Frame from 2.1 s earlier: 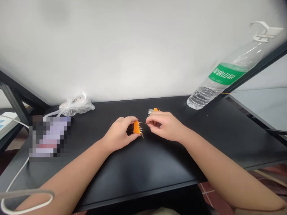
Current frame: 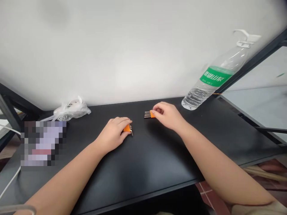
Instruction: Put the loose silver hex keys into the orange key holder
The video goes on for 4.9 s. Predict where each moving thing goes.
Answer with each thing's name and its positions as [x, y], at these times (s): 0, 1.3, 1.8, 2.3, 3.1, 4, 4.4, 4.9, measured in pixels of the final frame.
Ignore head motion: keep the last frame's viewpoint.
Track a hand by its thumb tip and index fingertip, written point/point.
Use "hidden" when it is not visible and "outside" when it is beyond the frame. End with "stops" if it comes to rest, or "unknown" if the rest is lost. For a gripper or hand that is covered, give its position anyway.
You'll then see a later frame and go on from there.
orange hex key holder: [127, 128] [116, 116] stops
orange hex key holder: [152, 114] [133, 130] [130, 130] [128, 132] [127, 132] [133, 131] [135, 131] [136, 129]
bunch of silver hex keys: [148, 114] [136, 129] [136, 129] [135, 130] [136, 130] [140, 128] [131, 129] [131, 128]
left hand: [129, 132]/[133, 123] [135, 135]/[131, 131] [133, 135]/[131, 130] [130, 136]/[128, 129] [128, 136]/[129, 127] [135, 136]/[135, 119] [135, 135]/[137, 122] [135, 134]/[138, 124]
right hand: [153, 112]/[154, 113] [141, 130]/[143, 133] [145, 131]/[147, 135] [143, 131]/[145, 133] [146, 129]/[141, 129] [138, 133]/[134, 128] [140, 131]/[140, 131] [141, 129]/[140, 129]

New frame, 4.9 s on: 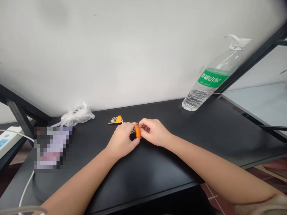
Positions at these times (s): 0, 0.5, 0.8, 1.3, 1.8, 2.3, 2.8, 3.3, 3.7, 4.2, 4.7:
orange hex key holder: [138, 131] [137, 130] [136, 129] [131, 126] stops
bunch of silver hex keys: [134, 131] [141, 126] [140, 126] [145, 126] [147, 126] [146, 127] [145, 129] stops
smallest silver hex key: hidden hidden hidden [143, 119] [143, 119] [143, 119] [143, 119] [143, 119] [143, 119] [144, 118] [150, 121]
left hand: [137, 136]/[140, 127] [138, 135]/[140, 124] [137, 133]/[137, 122] [133, 131]/[132, 120] stops
right hand: [143, 132]/[142, 131] [142, 127]/[143, 130] [146, 122]/[148, 125] [153, 122]/[154, 123] [159, 126]/[157, 126] [156, 129]/[154, 133] [152, 122]/[148, 123] [148, 132]/[153, 133] [149, 131]/[147, 132] [151, 119]/[150, 121] [157, 122]/[155, 124]

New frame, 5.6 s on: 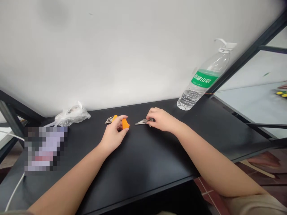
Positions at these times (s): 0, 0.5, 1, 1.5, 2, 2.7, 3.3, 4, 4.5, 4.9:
orange hex key holder: [125, 124] [125, 123] [128, 125] [132, 126] [130, 127] [128, 126] [131, 129] [129, 129] stops
largest silver hex key: hidden hidden [138, 125] [137, 128] [131, 132] [130, 130] [131, 133] hidden hidden hidden
large silver hex key: hidden hidden hidden hidden [143, 123] [137, 125] [135, 130] hidden hidden hidden
medium silver hex key: hidden hidden hidden hidden hidden hidden hidden [144, 122] [137, 126] [136, 125]
left hand: [130, 128]/[129, 118] [130, 128]/[128, 117] [131, 130]/[130, 119] [136, 131]/[134, 119] [133, 133]/[134, 121] [131, 131]/[131, 120] [134, 134]/[134, 122] [132, 134]/[132, 122] stops
right hand: [150, 123]/[149, 122] [149, 123]/[149, 124] [146, 123]/[146, 126] [140, 129]/[137, 130] [151, 123]/[151, 124] [145, 123]/[145, 126] [141, 129]/[137, 132] [151, 123]/[149, 123] [144, 127]/[145, 128] [142, 125]/[144, 128]

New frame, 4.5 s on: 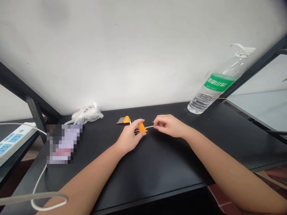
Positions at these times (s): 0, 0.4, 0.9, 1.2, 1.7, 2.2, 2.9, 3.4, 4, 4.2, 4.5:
orange hex key holder: [142, 128] [142, 128] [144, 130] [144, 130] [146, 131] [143, 130] [142, 129] [143, 130] [145, 133] stops
medium silver hex key: hidden hidden hidden hidden hidden hidden [157, 124] [148, 128] [148, 130] [148, 131] hidden
left hand: [145, 134]/[145, 122] [145, 133]/[145, 121] [146, 135]/[146, 123] [148, 136]/[150, 125] [150, 137]/[149, 122] [147, 136]/[146, 121] [144, 134]/[144, 122] [145, 136]/[145, 125] [148, 138]/[148, 131] [148, 139]/[148, 131] [148, 139]/[147, 128]
right hand: [157, 128]/[157, 129] [155, 126]/[157, 128] [156, 127]/[153, 130] [151, 131]/[149, 131] [148, 130]/[149, 136] [146, 132]/[146, 135] [164, 127]/[164, 128] [155, 129]/[154, 132] [151, 131]/[149, 132] [151, 131]/[149, 134] [164, 120]/[162, 122]

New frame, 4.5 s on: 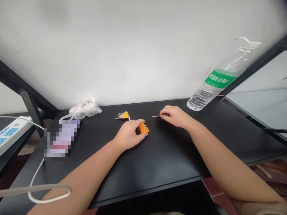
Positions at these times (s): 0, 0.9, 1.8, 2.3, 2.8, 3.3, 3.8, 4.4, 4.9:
right hand: [162, 116]/[160, 118] [157, 125]/[156, 126] [155, 124]/[151, 127] [155, 124]/[150, 127] [149, 125]/[147, 125] [162, 118]/[161, 120] [160, 121]/[160, 123] [159, 124]/[157, 126] [155, 125]/[152, 128]

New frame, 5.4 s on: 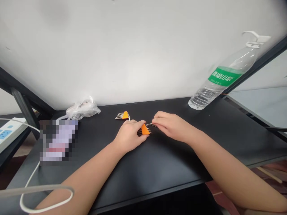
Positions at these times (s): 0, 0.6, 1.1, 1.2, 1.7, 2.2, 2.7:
left hand: [147, 135]/[147, 124] [147, 136]/[150, 127] [149, 137]/[153, 126] [148, 136]/[150, 123] [147, 134]/[147, 123] [147, 134]/[146, 123] [149, 137]/[151, 128]
right hand: [158, 125]/[154, 127] [154, 127]/[150, 130] [152, 125]/[155, 127] [155, 126]/[156, 125] [162, 128]/[162, 129] [158, 126]/[158, 129] [154, 127]/[153, 131]

